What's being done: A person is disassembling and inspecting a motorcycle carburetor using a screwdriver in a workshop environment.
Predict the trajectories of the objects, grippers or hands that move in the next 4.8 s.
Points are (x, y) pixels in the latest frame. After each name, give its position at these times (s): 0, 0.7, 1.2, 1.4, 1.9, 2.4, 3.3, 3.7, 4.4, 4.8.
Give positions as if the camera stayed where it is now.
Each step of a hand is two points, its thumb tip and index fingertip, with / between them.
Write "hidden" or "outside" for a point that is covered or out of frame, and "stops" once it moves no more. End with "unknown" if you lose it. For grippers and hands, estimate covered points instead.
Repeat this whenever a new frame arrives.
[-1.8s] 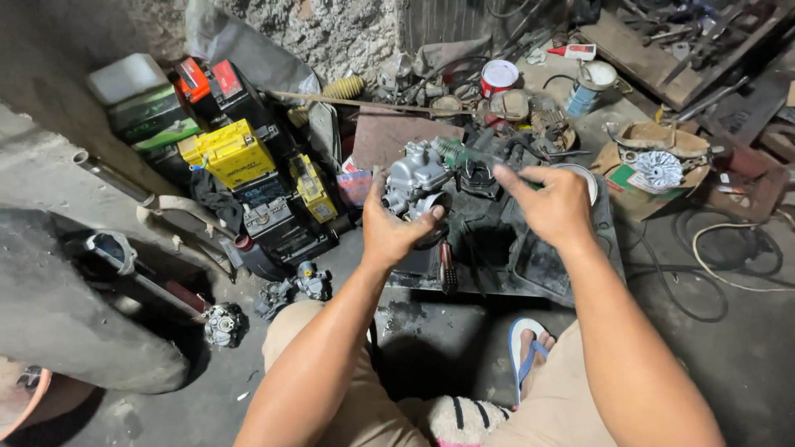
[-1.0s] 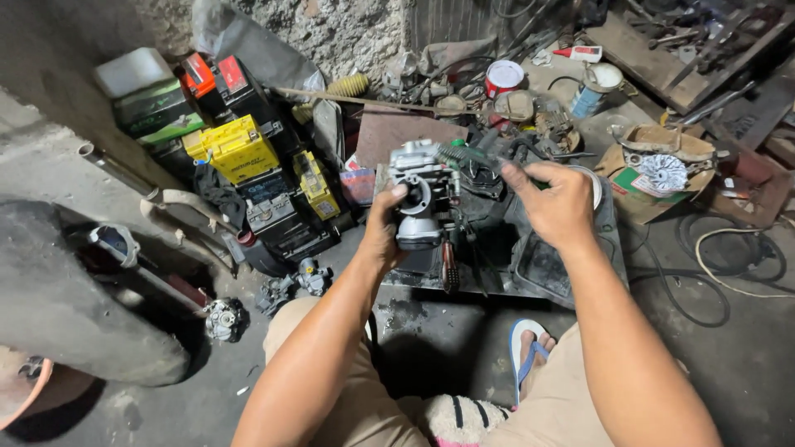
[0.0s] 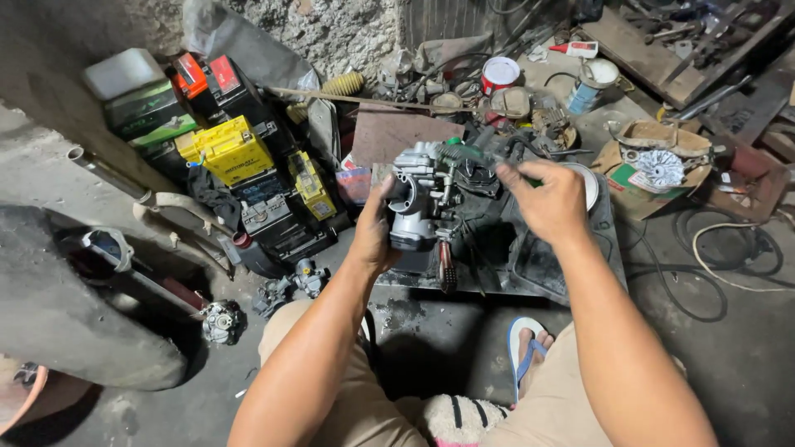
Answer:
left hand: (388, 175)/(416, 176) (389, 171)/(420, 180) (382, 159)/(416, 174) (379, 168)/(413, 179) stops
right hand: (495, 162)/(509, 181) (513, 155)/(522, 171) (511, 153)/(525, 170) (510, 153)/(527, 173) (511, 155)/(530, 175) (504, 162)/(531, 174) stops

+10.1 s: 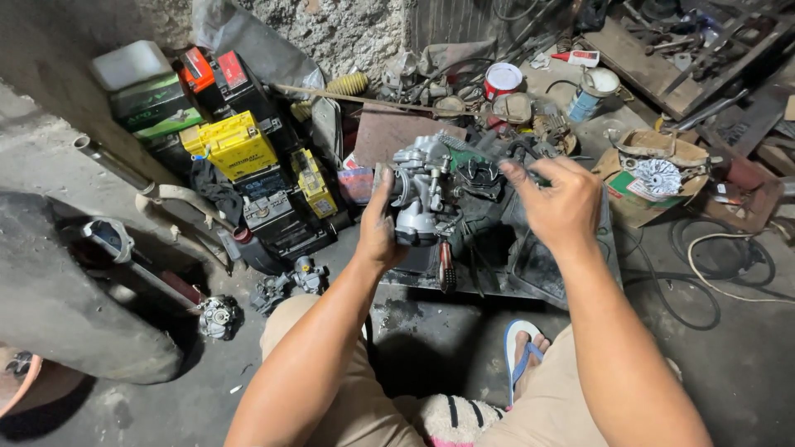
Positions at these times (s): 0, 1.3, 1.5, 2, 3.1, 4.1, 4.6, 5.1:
silver motorcycle carburetor: (420, 189) (424, 189) (433, 188) (429, 185) (431, 182) (430, 178) (437, 188) (431, 186)
green-handled wire brush: (494, 159) (500, 152) (497, 158) (501, 158) (510, 151) stops
left hand: (390, 166)/(421, 179) (398, 171)/(421, 173) (412, 175)/(419, 158) (404, 176)/(398, 150) (414, 185)/(394, 153) (426, 191)/(400, 159) (453, 212)/(406, 152) (451, 210)/(397, 147)
right hand: (504, 163)/(526, 182) (517, 155)/(533, 173) (516, 158)/(528, 178) (517, 162)/(536, 178) (523, 156)/(540, 171) (533, 160)/(546, 171) (529, 154)/(547, 171) (532, 158)/(552, 170)

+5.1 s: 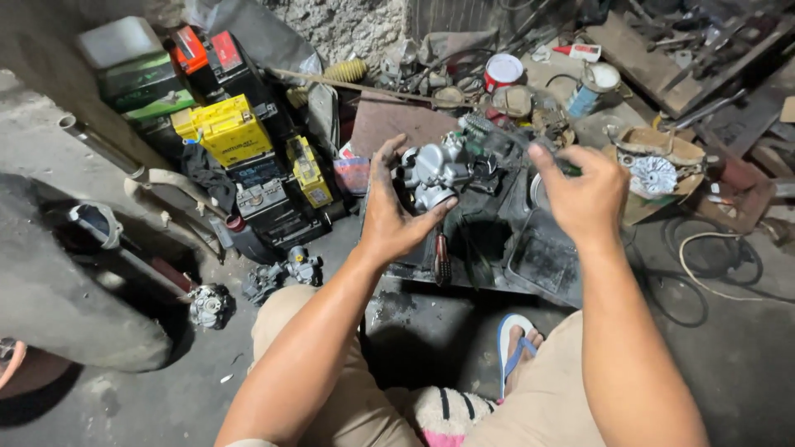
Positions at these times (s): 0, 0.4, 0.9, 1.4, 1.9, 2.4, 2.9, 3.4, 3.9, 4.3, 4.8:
green-handled wire brush: (515, 143) (512, 149) (509, 152) (512, 153) (503, 162) (506, 167) (495, 178) (502, 167) (499, 171) (497, 161) (489, 175)
left hand: (451, 201)/(398, 134) (450, 201)/(394, 132) (449, 202)/(394, 133) (448, 201)/(396, 133) (447, 212)/(399, 134) (456, 208)/(413, 155) (453, 215)/(406, 168) (446, 220)/(408, 164) (455, 216)/(410, 161) (459, 221)/(416, 167) (447, 219)/(405, 166)
right hand: (534, 150)/(553, 163) (528, 156)/(550, 169) (527, 156)/(541, 168) (531, 153)/(542, 170) (521, 165)/(535, 183) (520, 165)/(538, 183) (510, 179)/(527, 194) (517, 171)/(536, 183) (510, 174)/(530, 183) (512, 169)/(535, 182) (505, 181)/(533, 185)

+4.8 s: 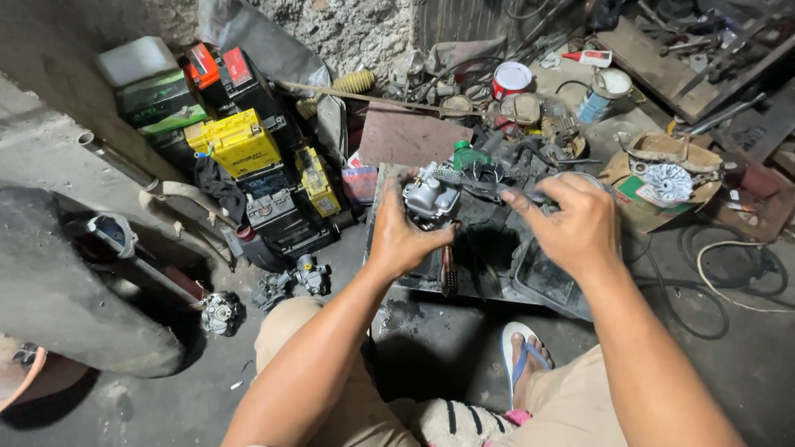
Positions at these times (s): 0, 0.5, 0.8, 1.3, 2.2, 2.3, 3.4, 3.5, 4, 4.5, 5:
silver motorcycle carburetor: (430, 196) (430, 195) (433, 190) (438, 196) (434, 188) (441, 191) (451, 191) (452, 192) (450, 192) (432, 191) (431, 189)
green-handled wire brush: (492, 189) (499, 192) (499, 187) (490, 186) (515, 169) (508, 185) (512, 175) (518, 167) (516, 176) (525, 165) (518, 172)
left hand: (450, 233)/(409, 179) (445, 230)/(407, 175) (450, 229)/(409, 175) (456, 231)/(419, 170) (450, 223)/(409, 158) (450, 226)/(414, 155) (440, 216)/(438, 164) (443, 217)/(441, 165) (444, 218)/(434, 165) (451, 223)/(388, 149) (452, 223)/(388, 149)
right hand: (508, 195)/(537, 199) (513, 196)/(541, 202) (513, 194)/(542, 199) (503, 193)/(534, 198) (533, 177)/(558, 190) (528, 187)/(547, 198) (528, 188)/(554, 192) (538, 177)/(564, 184) (535, 189)/(563, 192) (542, 172)/(568, 181) (535, 180)/(567, 189)

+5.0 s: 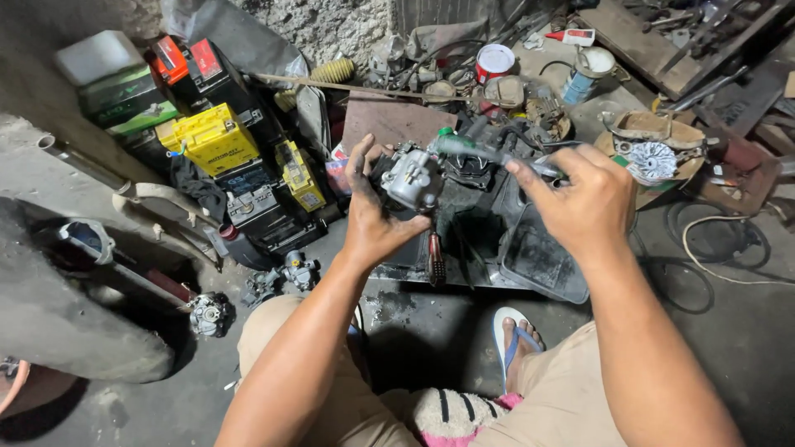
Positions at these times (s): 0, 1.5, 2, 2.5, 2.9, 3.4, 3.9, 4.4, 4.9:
silver motorcycle carburetor: (409, 180) (414, 186) (405, 180) (409, 189) (409, 194) (389, 177) (385, 176) (367, 177) (373, 181)
green-handled wire brush: (497, 158) (506, 156) (517, 148) (489, 161) (491, 169) (464, 202) (448, 217) (446, 190) (462, 148)
left hand: (432, 214)/(361, 140) (439, 219)/(377, 143) (421, 213)/(350, 136) (427, 218)/(375, 134) (417, 218)/(385, 146) (381, 175)/(363, 152) (349, 158)/(355, 144) (332, 155)/(361, 160) (341, 157)/(369, 165)
right hand: (514, 165)/(547, 173) (524, 168)/(553, 180) (540, 159)/(552, 179) (507, 167)/(534, 183) (506, 175)/(536, 181) (475, 207)/(482, 198) (463, 231)/(471, 226) (454, 198)/(473, 201) (484, 153)/(499, 186)

